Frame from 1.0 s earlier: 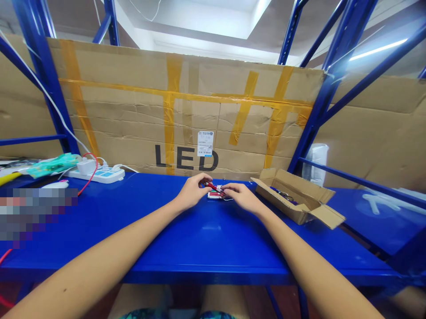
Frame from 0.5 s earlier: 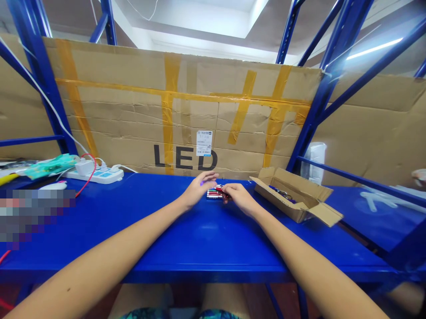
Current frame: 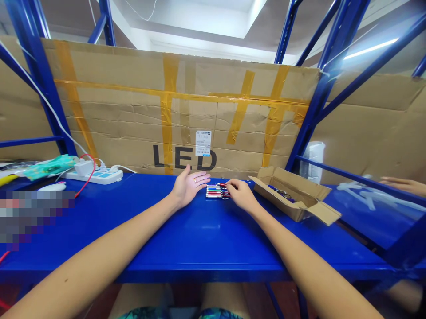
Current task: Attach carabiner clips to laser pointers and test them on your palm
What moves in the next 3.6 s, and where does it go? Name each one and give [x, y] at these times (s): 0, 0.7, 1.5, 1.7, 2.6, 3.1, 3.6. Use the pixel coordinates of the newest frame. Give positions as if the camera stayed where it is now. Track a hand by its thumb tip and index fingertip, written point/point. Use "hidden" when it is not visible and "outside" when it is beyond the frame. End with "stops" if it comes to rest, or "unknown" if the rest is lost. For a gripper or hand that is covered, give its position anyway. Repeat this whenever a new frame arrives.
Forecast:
left hand: [191, 164]/[208, 171] [191, 164]/[208, 172] [191, 165]/[209, 174] [191, 165]/[209, 174] [193, 166]/[210, 176] [194, 167]/[210, 176] [218, 189]/[218, 184]
right hand: [228, 186]/[226, 191] [228, 186]/[225, 190] [229, 185]/[225, 189] [228, 185]/[226, 189] [231, 183]/[229, 188] [231, 183]/[228, 188] [219, 191]/[218, 195]

